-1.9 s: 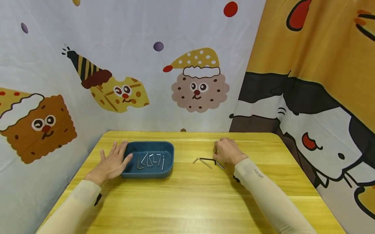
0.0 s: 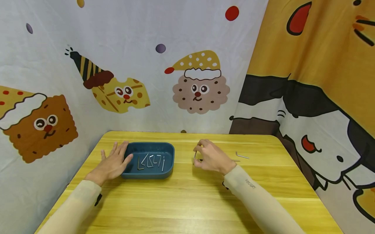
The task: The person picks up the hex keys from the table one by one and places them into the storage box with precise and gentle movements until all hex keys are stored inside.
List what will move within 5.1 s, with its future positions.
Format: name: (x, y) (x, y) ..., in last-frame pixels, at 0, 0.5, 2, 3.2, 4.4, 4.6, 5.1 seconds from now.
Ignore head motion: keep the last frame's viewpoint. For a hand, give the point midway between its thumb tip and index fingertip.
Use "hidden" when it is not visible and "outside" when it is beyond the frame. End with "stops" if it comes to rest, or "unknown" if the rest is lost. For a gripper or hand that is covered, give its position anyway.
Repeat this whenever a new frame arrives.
small silver hex key: (195, 155) (181, 154) (145, 152) (133, 163) stops
right hand: (196, 156) (181, 154) (144, 152) (133, 158) (156, 166) (163, 167) (182, 166)

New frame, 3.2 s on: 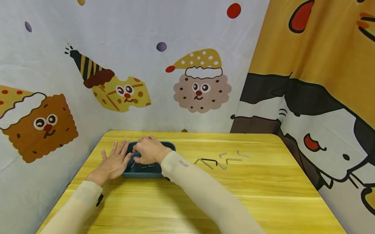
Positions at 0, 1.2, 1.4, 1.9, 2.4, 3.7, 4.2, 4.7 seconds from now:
right hand: (134, 158) (157, 166) (164, 166) (183, 166) (202, 165) (205, 167) (208, 166) (202, 169)

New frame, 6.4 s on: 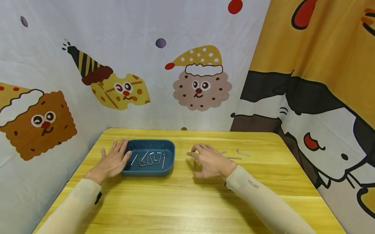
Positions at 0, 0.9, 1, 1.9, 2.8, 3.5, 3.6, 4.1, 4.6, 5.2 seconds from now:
long brass-tinted hex key: (195, 164) (174, 156) (171, 154) (151, 152) (142, 157) stops
right hand: (191, 165) (169, 155) (167, 155) (146, 152) (140, 157) (137, 157) (139, 156) (147, 158) (171, 158) (202, 160)

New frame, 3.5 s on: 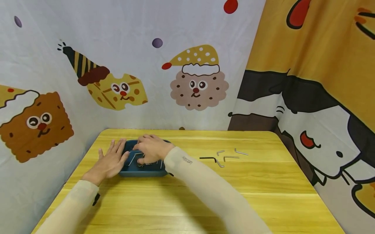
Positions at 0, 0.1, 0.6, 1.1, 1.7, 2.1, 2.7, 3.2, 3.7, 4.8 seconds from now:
black hex key: (209, 158) (209, 158) (209, 158) (209, 158) (209, 158) (209, 158) (207, 161) (208, 161) (208, 161) (201, 162)
right hand: (135, 157) (136, 157) (145, 158) (168, 158) (200, 160) (211, 162) (207, 164) (205, 162) (205, 162) (198, 163)

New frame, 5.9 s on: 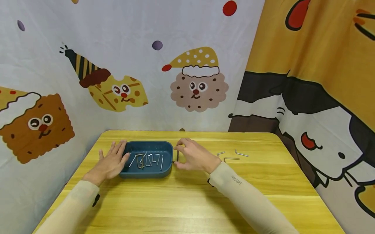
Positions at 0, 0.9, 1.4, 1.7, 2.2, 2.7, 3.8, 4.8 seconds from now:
black hex key: (178, 156) (162, 151) (154, 150) (147, 151) (143, 155) (143, 163) stops
right hand: (175, 157) (158, 153) (150, 152) (144, 154) (139, 158) (137, 156) (164, 166) (212, 167)

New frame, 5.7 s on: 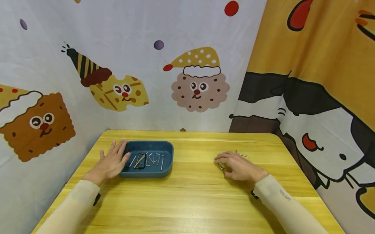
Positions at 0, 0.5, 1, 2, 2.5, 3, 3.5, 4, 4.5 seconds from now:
short thick silver hex key: (220, 166) (221, 166) (221, 167) (221, 165) (217, 166) (209, 166) (199, 164) (187, 160) (179, 159)
right hand: (221, 167) (221, 167) (220, 168) (221, 167) (217, 167) (209, 166) (198, 164) (186, 161) (177, 159)

